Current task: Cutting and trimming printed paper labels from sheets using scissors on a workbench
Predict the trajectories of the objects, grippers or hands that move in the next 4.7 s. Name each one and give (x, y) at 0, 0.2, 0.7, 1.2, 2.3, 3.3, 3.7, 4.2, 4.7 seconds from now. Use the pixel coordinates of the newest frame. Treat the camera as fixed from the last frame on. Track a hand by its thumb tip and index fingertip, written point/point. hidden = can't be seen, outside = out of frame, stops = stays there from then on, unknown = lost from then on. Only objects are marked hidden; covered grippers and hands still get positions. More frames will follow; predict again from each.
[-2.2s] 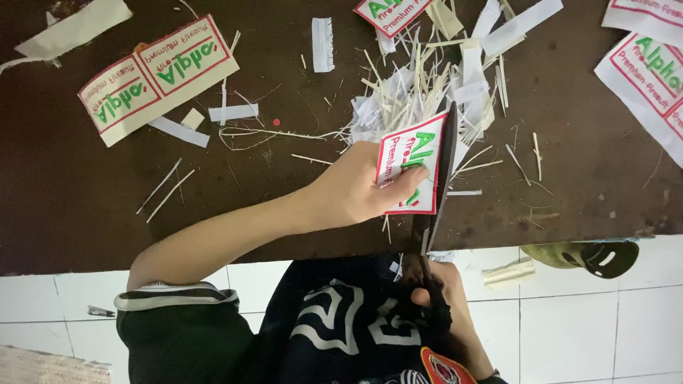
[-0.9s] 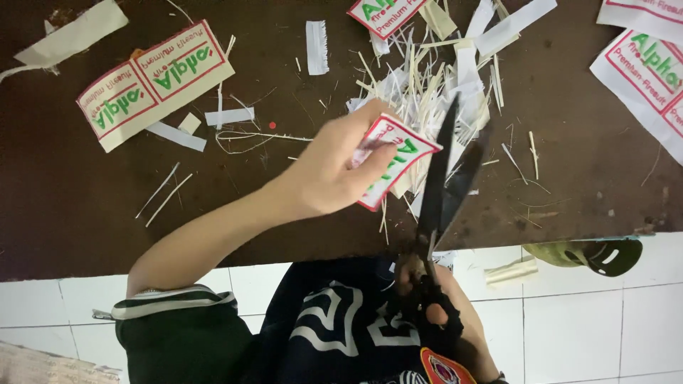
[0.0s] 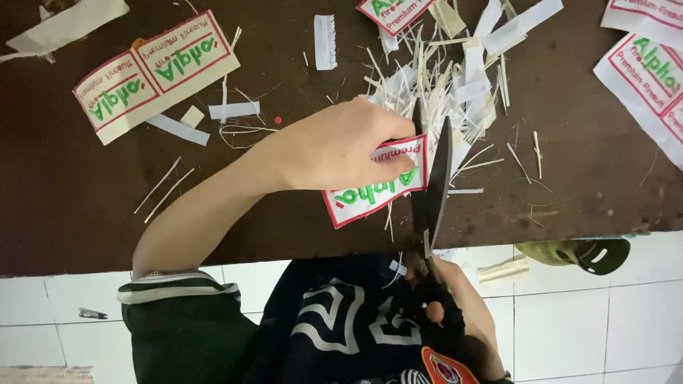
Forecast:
large black scissors: (427, 229) (426, 229) (423, 227) (421, 224) (423, 224) (415, 229) (411, 239) (421, 235) (422, 231)
Alpha label strip: (157, 77) (157, 77) (157, 77) (157, 77) (157, 77) (112, 17) (229, 55) (411, 119) (414, 148)
left hand: (405, 159)/(365, 154) (400, 158)/(366, 155) (395, 158)/(358, 151) (391, 157)/(361, 152) (281, 18)/(272, 7) (87, 64)/(77, 33) (215, 31)/(219, 1) (379, 117)/(379, 111) (380, 146)/(350, 155)
right hand: (433, 292)/(407, 281) (433, 297)/(425, 295) (432, 292)/(424, 292) (427, 291)/(424, 289) (421, 296)/(423, 293) (417, 302)/(409, 291) (415, 312)/(397, 273) (443, 318)/(410, 299) (434, 305)/(406, 294)

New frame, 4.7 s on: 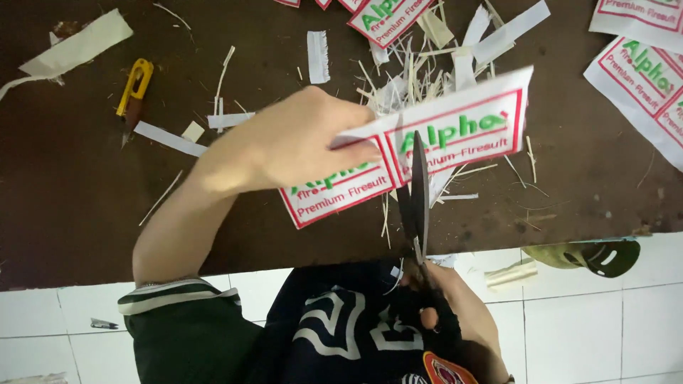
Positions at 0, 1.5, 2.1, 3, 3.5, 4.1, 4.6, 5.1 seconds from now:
Alpha label strip: (397, 151) (391, 168) (385, 173) (388, 180) (339, 202) (328, 201) (325, 194) (354, 142)
left hand: (371, 151)/(342, 159) (396, 163)/(345, 160) (397, 165)/(343, 156) (393, 162)/(348, 167) (390, 157)/(345, 161) (385, 157)/(333, 159) (373, 154)/(331, 154) (358, 89)/(339, 69)
right hand: (428, 305)/(405, 295) (418, 298)/(411, 299) (414, 298)/(416, 303) (423, 306)/(422, 301) (420, 364)/(430, 351) (406, 294)/(429, 297) (422, 299)/(412, 259) (430, 305)/(404, 290)

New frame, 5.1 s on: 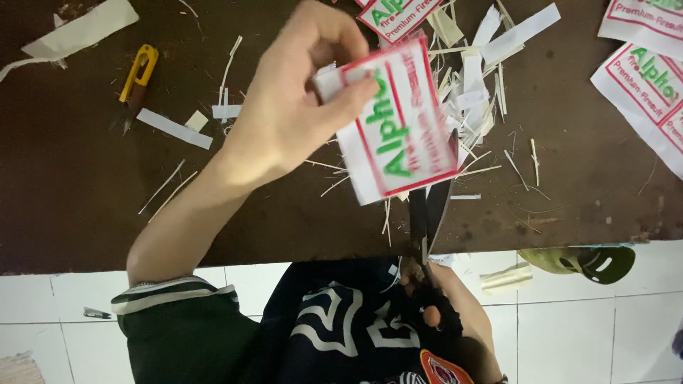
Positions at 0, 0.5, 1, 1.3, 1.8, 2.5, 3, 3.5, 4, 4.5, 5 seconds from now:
Alpha label strip: (395, 123) (414, 194) (417, 109) (418, 122) (415, 129) (407, 124) (407, 129) (410, 151) (403, 153) (401, 186) (401, 190)
left hand: (373, 82)/(355, 61) (382, 204)/(396, 175) (410, 144)/(416, 102) (410, 154)/(417, 120) (406, 157)/(417, 121) (414, 156)/(423, 144) (418, 166)/(419, 166) (420, 181)/(431, 155) (425, 179)/(431, 151) (423, 178)/(414, 185) (423, 180)/(405, 189)
right hand: (434, 304)/(405, 288) (436, 300)/(402, 286) (434, 309)/(401, 287) (428, 306)/(408, 292) (426, 301)/(420, 294) (418, 296)/(425, 296) (423, 302)/(419, 294) (416, 297)/(418, 297) (409, 292)/(423, 299) (421, 304)/(414, 296) (414, 296)/(419, 296)

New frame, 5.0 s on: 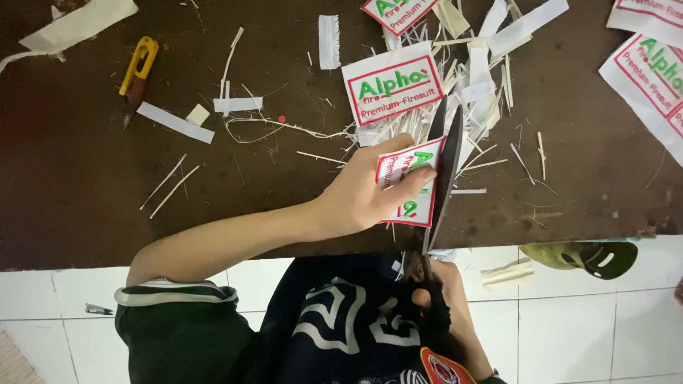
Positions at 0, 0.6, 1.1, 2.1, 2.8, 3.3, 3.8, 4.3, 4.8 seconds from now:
Alpha label strip: (408, 183) (399, 159) (363, 168) (364, 168) (367, 171) (368, 171) (374, 168) (374, 168) (405, 210)
left hand: (430, 173)/(411, 182) (406, 139)/(398, 134) (387, 148)/(366, 154) (396, 156)/(368, 149) (398, 156)/(373, 155) (401, 155)/(367, 153) (407, 149)/(379, 146) (406, 152)/(373, 149) (407, 181)/(405, 170)
right hand: (420, 291)/(423, 290) (430, 292)/(422, 289) (434, 297)/(414, 258) (432, 297)/(428, 293) (426, 290)/(429, 290) (413, 286)/(432, 291) (432, 300)/(414, 289) (430, 294)/(423, 292) (434, 302)/(408, 289)

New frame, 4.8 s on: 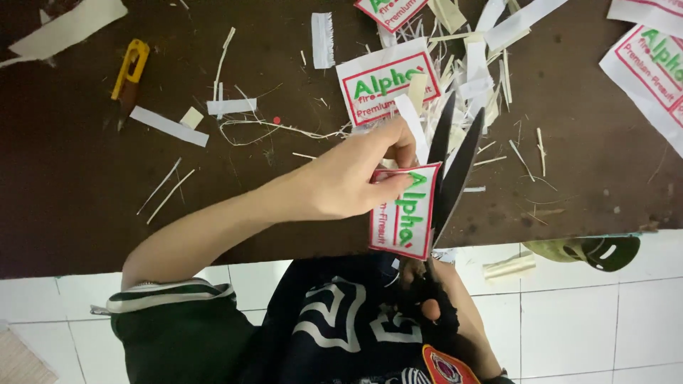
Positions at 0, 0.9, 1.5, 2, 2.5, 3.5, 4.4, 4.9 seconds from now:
Alpha label strip: (403, 210) (406, 218) (380, 195) (260, 86) hidden hidden hidden hidden
Alpha label: (387, 83) (387, 83) (387, 83) (387, 83) (387, 83) (396, 19) (387, 141) (384, 150)
left hand: (405, 180)/(403, 168) (413, 182)/(425, 173) (402, 165)/(403, 156) (254, 39)/(252, 18) unknown
right hand: (435, 302)/(409, 288) (426, 295)/(409, 280) (444, 301)/(413, 288) (440, 295)/(415, 289) (440, 303)/(423, 292) (444, 308)/(416, 287) (453, 311)/(415, 290) (450, 307)/(412, 292)

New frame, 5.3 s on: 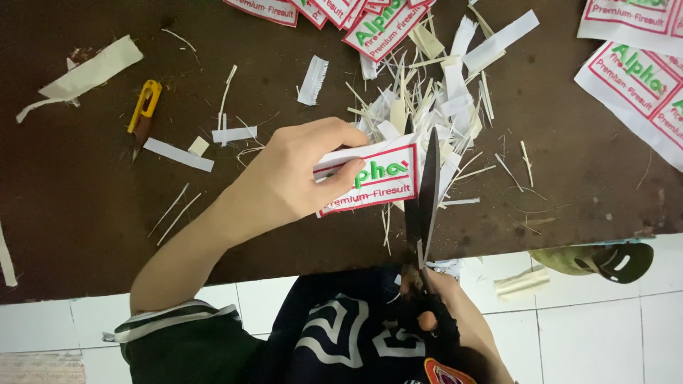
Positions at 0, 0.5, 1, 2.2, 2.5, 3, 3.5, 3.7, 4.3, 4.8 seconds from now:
Alpha label: (365, 175) (365, 177) (368, 177) (367, 177) (360, 177) (368, 138) (379, 157) (395, 149) (370, 159) (370, 168)
left hand: (358, 163)/(362, 156) (358, 164)/(361, 157) (361, 168)/(359, 163) (362, 173)/(354, 164) (349, 169)/(353, 160) (344, 135)/(362, 152) (391, 171)/(379, 79) (395, 228)/(398, 171) (366, 176)/(374, 175) (364, 180)/(379, 179)
right hand: (433, 311)/(400, 303) (431, 310)/(407, 303) (432, 307)/(427, 303) (409, 297)/(427, 302) (423, 298)/(423, 301) (433, 305)/(412, 302) (429, 299)/(423, 303) (430, 298)/(422, 303) (443, 306)/(414, 299) (438, 306)/(417, 299)

